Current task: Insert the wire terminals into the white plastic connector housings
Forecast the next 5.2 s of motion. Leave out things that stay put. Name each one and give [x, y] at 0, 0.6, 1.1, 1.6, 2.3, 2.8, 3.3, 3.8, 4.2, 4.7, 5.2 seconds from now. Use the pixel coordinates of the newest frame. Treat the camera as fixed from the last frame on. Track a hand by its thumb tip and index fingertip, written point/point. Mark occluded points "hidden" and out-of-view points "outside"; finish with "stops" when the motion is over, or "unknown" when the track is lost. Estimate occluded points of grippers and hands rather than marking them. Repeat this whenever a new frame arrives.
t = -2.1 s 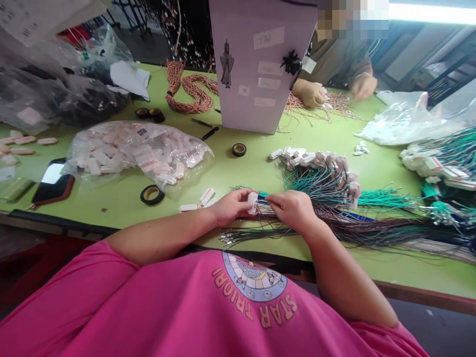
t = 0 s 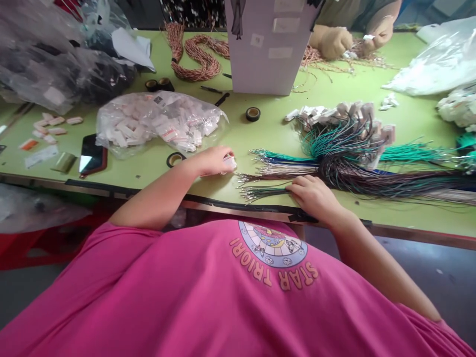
white plastic connector housing: [231, 163] [236, 156] [253, 160] [258, 164] [261, 169] [261, 170] [259, 167] [260, 168] [259, 165] [261, 167] [255, 166]
white plastic connector housing: [230, 159] [229, 154] [246, 156] [248, 161] [252, 163] [250, 164] [247, 160] [250, 162] [249, 159] [251, 162] [247, 159]
left hand: [233, 171]/[233, 159] [237, 153]/[239, 147] [259, 147]/[260, 146] [260, 167]/[263, 154] [265, 175]/[264, 163] [260, 178]/[265, 164] [260, 175]/[264, 157] [261, 171]/[265, 157] [262, 167]/[263, 155] [265, 174]/[264, 160] [260, 173]/[262, 159]
right hand: [291, 192]/[288, 193] [297, 188]/[292, 191] [267, 191]/[261, 192] [273, 166]/[271, 172] [267, 175]/[267, 181] [276, 184]/[278, 189] [295, 160]/[293, 162] [273, 174]/[266, 177] [275, 170]/[272, 174] [271, 173]/[269, 180] [283, 164]/[279, 168]

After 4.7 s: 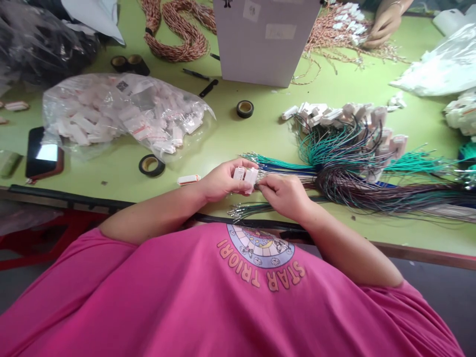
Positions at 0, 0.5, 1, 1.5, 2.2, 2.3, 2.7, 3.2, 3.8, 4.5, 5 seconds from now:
white plastic connector housing: [251, 178] [245, 176] [246, 182] [269, 164] [268, 167] [268, 167] [269, 168] [263, 176] [265, 175] [266, 167] [266, 170]
white plastic connector housing: [239, 175] [234, 170] [238, 177] [258, 160] [258, 163] [259, 162] [260, 164] [255, 170] [256, 170] [255, 164] [256, 165]
left hand: [255, 189]/[255, 169] [249, 186]/[252, 168] [247, 190]/[253, 175] [271, 170]/[274, 153] [272, 174]/[271, 161] [272, 174]/[271, 161] [273, 174]/[272, 161] [265, 185]/[266, 171] [269, 182]/[269, 168] [270, 170]/[268, 159] [273, 173]/[267, 161]
right hand: [263, 185]/[260, 192] [276, 174]/[272, 177] [283, 175]/[278, 177] [284, 167]/[281, 171] [275, 169]/[273, 174] [273, 170]/[272, 175] [275, 170]/[276, 176] [284, 169]/[279, 171] [288, 167]/[281, 162] [285, 168]/[281, 174] [277, 168]/[274, 175]

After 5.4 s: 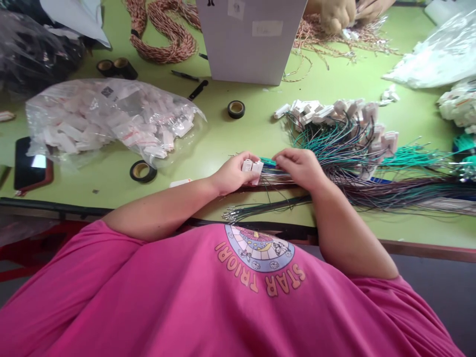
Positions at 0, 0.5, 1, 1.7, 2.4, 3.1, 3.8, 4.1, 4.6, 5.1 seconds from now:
white plastic connector housing: [256, 173] [258, 176] [257, 173] [256, 172] [257, 175] [397, 137] [389, 137] stops
white plastic connector housing: [247, 167] [249, 171] [247, 169] [247, 167] [247, 168] [250, 167] [211, 172] [191, 175] [227, 171] [226, 167]
white plastic connector housing: [180, 183] [180, 183] [180, 183] [180, 183] [180, 183] hidden hidden [204, 187] [240, 170] [237, 170]
right hand: [275, 159]/[270, 163] [280, 159]/[274, 162] [276, 161]/[270, 160] [274, 169]/[271, 176] [266, 180]/[270, 180] [389, 142]/[388, 154] [300, 199]/[299, 203] [301, 205]/[297, 205] [254, 186]/[251, 189] [259, 181]/[256, 186]

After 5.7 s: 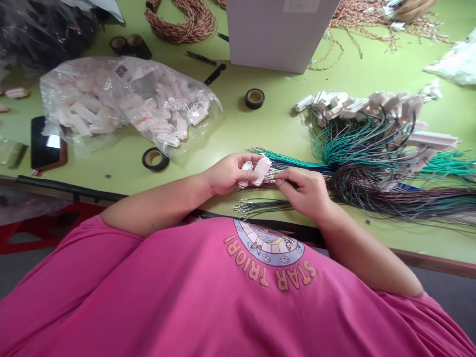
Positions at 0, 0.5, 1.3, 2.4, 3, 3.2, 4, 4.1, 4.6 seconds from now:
white plastic connector housing: [246, 170] [248, 173] [251, 175] [248, 177] [248, 176] [249, 175] [257, 174] [255, 174] [251, 177]
white plastic connector housing: [261, 171] [261, 172] [264, 176] [259, 180] [262, 175] [263, 174] [269, 177] [268, 177] [263, 181]
left hand: [264, 178]/[265, 163] [267, 181]/[266, 167] [270, 189]/[265, 173] [262, 191]/[262, 172] [266, 183]/[268, 163] [266, 182]/[269, 162] [275, 187]/[275, 167] [272, 188]/[273, 168] [266, 191]/[271, 172]
right hand: [278, 180]/[272, 185] [277, 183]/[276, 190] [268, 187]/[267, 192] [309, 174]/[305, 177] [278, 181]/[271, 184] [281, 181]/[278, 188] [277, 182]/[278, 192] [284, 177]/[282, 185] [298, 175]/[294, 178]

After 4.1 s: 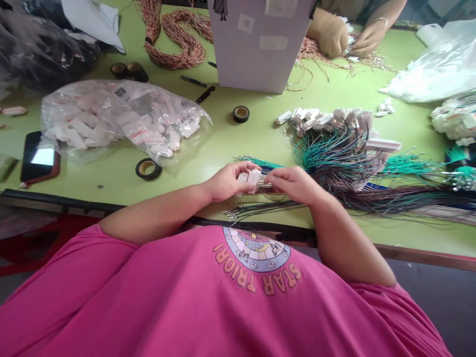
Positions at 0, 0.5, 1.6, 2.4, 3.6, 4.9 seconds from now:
right hand: [268, 180]/[267, 187] [282, 179]/[278, 182] [267, 181]/[267, 187] [265, 177]/[264, 183] [275, 172]/[271, 171] [263, 179]/[262, 187]

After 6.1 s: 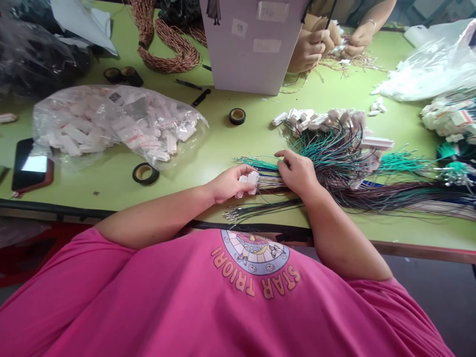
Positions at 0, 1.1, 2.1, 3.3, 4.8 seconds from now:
white plastic connector housing: [242, 181] [242, 181] [244, 179] [234, 167] [244, 177]
white plastic connector housing: [253, 181] [253, 180] [254, 180] [370, 138] [370, 138]
left hand: [255, 188]/[257, 175] [257, 187]/[258, 176] [259, 186]/[256, 176] [239, 177]/[239, 155] [249, 188]/[248, 170]
right hand: [282, 163]/[275, 159] [269, 179]/[265, 185] [258, 182]/[260, 184] [272, 206]/[272, 210] [252, 183]/[251, 188]

